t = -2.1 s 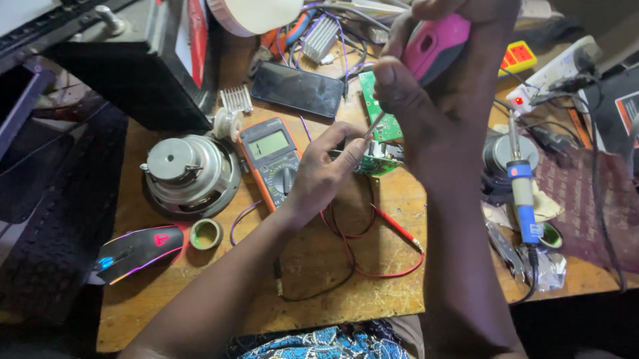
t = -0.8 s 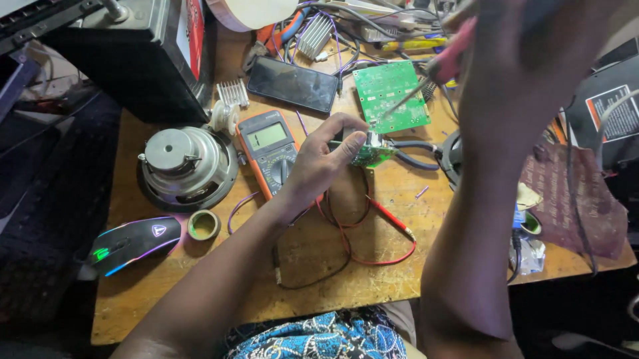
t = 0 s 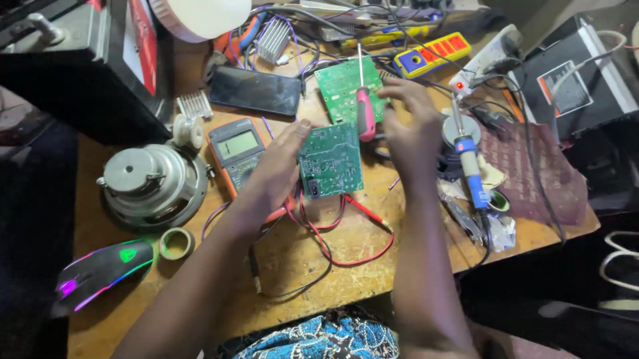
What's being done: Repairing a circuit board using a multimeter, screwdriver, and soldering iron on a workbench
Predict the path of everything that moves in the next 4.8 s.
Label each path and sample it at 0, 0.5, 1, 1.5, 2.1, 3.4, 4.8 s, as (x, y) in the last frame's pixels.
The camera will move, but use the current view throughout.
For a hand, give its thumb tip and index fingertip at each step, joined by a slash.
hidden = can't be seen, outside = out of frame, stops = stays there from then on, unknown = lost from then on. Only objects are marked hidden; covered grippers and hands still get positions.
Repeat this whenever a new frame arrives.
green circuit board with black power socket: (330, 160) (345, 174) stops
blue and grey soldering iron: (470, 163) (440, 159) (373, 104) (396, 90) (400, 106) (377, 104) (329, 93)
white spool of solder wire: (188, 132) (188, 132) (188, 132) (188, 132) (188, 132) hidden (301, 170)
left hand: (308, 120)/(317, 120) (328, 145)/(329, 151) (251, 136)/(266, 131) (288, 167)/(297, 161) (284, 175)/(291, 170) (212, 133)/(204, 111) (322, 138)/(322, 128)
right hand: (389, 112)/(379, 96) (450, 151)/(458, 134) (399, 116)/(402, 52) (422, 73)/(410, 77) (435, 84)/(423, 92) (399, 74)/(382, 85) (328, 120)/(340, 100)

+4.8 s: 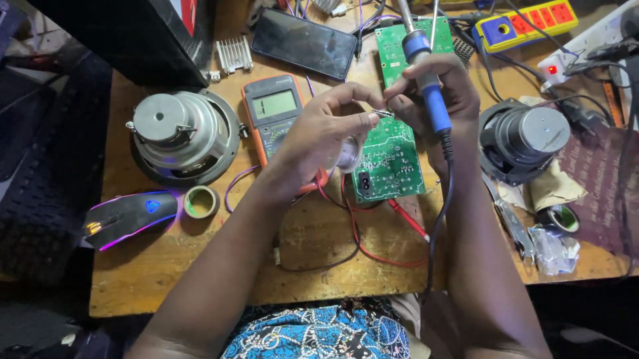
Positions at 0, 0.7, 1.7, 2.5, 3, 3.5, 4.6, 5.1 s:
blue and grey soldering iron: (424, 72) (487, 76) (459, 79) (459, 82) stops
left hand: (377, 119)/(379, 107) (346, 127)/(358, 126) (354, 122)/(359, 124) (353, 123)/(357, 124) (353, 128)/(360, 127) (351, 128)/(359, 127) (357, 125)/(357, 128) (356, 125)/(358, 127)
right hand: (390, 98)/(411, 75) (501, 53)/(493, 59) (467, 64)/(458, 59) (469, 67)/(461, 62) (462, 64)/(452, 70) (467, 63)/(458, 68) (473, 73)/(467, 65) (471, 72)/(465, 61)

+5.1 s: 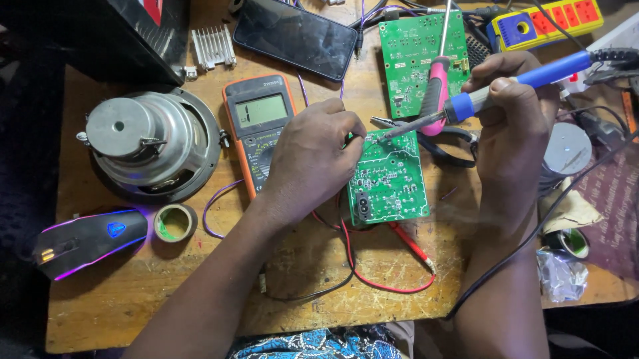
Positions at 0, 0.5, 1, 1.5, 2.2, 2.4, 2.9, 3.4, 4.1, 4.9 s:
right hand: (497, 86)/(489, 72) (499, 97)/(487, 78) (496, 91)/(482, 74) (495, 91)/(478, 75) (500, 84)/(486, 68) (497, 87)/(483, 71) (500, 99)/(488, 82) (501, 106)/(486, 86) (503, 109)/(487, 91) (505, 101)/(491, 81)

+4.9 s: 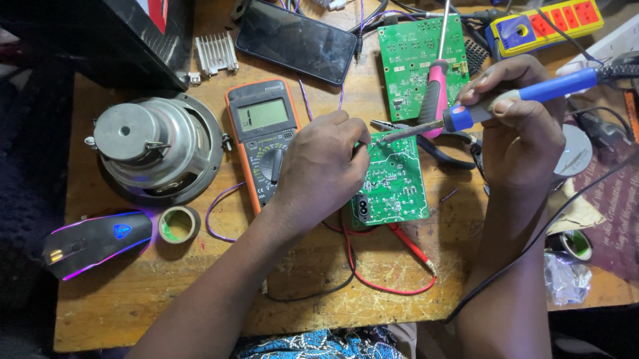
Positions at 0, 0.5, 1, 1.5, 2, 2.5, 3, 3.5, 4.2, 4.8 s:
blue and grey soldering iron: (482, 111) (483, 125) (461, 202) (454, 201) (444, 212) (448, 213) (451, 209) (465, 213) (448, 210) (444, 205)
left hand: (360, 146)/(361, 148) (355, 149)/(357, 146) (346, 147)/(349, 144) (345, 146)/(346, 147) (347, 147)/(351, 145) (349, 149)/(351, 146) (348, 148)/(351, 147) stops
right hand: (502, 108)/(488, 89) (503, 136)/(488, 109) (474, 228)/(465, 216) (462, 230)/(455, 214) (445, 245)/(436, 227) (453, 244)/(442, 231) (453, 238)/(446, 226) (478, 244)/(468, 232) (452, 237)/(447, 222) (441, 230)/(434, 210)

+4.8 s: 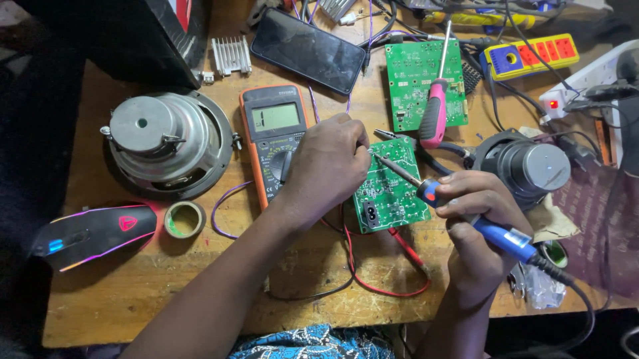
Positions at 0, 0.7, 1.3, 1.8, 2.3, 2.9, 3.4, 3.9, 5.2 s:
green circuit board with black power socket: (390, 185) (390, 185) (390, 185) (399, 192) (401, 181) (404, 171) stops
blue and grey soldering iron: (451, 206) (450, 213) (438, 221) (460, 232) (470, 190) (449, 233) (426, 239) (421, 240) (416, 249)
white spool of solder wire: hidden hidden hidden (344, 193) (347, 192) (343, 195) (343, 200) (343, 202) (344, 207)
left hand: (357, 148)/(360, 152) (359, 147)/(361, 152) (359, 143)/(360, 152) (349, 157)/(355, 163) (360, 158)/(363, 162) (352, 163)/(359, 166) (349, 159)/(356, 163) (349, 159)/(358, 161) (353, 162)/(360, 166)
right hand: (448, 229)/(441, 212) (447, 236)/(443, 221) (434, 247)/(428, 236) (469, 249)/(465, 228) (490, 190)/(483, 174) (458, 246)/(452, 226) (423, 249)/(416, 238) (414, 262)/(407, 244) (415, 261)/(409, 247)

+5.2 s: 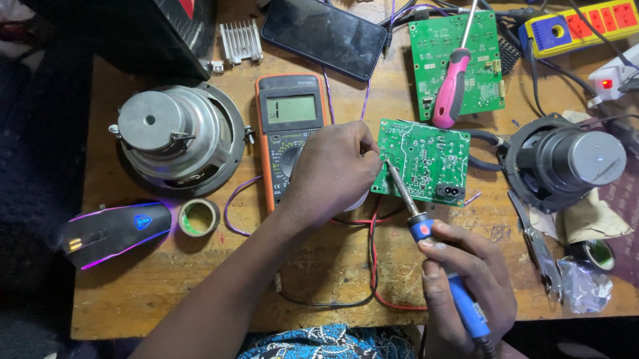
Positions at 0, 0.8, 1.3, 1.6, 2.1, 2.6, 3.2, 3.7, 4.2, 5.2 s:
green circuit board with black power socket: (421, 163) (421, 163) (421, 163) (421, 163) (421, 163) (421, 163) (421, 163) (421, 163) (421, 163) (396, 113)
blue and grey soldering iron: (433, 249) (432, 251) (417, 254) (416, 254) (436, 251) (429, 250) (427, 249) (453, 246) (512, 233) (607, 44)
white spool of solder wire: (355, 200) (354, 199) (356, 200) (357, 201) (355, 200) (357, 201) (354, 192) (352, 184) (326, 166) (273, 129)
left hand: (365, 153)/(373, 157) (365, 152)/(373, 156) (365, 153)/(373, 157) (367, 153)/(373, 155) (365, 154)/(371, 156) (366, 152)/(373, 155) (369, 152)/(374, 155) (363, 139)/(369, 139) (306, 79)/(304, 68) (392, 69)/(399, 66)
right hand: (432, 262)/(425, 247) (428, 260)/(425, 249) (405, 265)/(398, 253) (402, 271)/(394, 253) (425, 266)/(417, 253) (415, 254)/(411, 251) (414, 254)/(410, 250) (441, 271)/(438, 248) (541, 246)/(529, 222) (638, 63)/(620, 6)

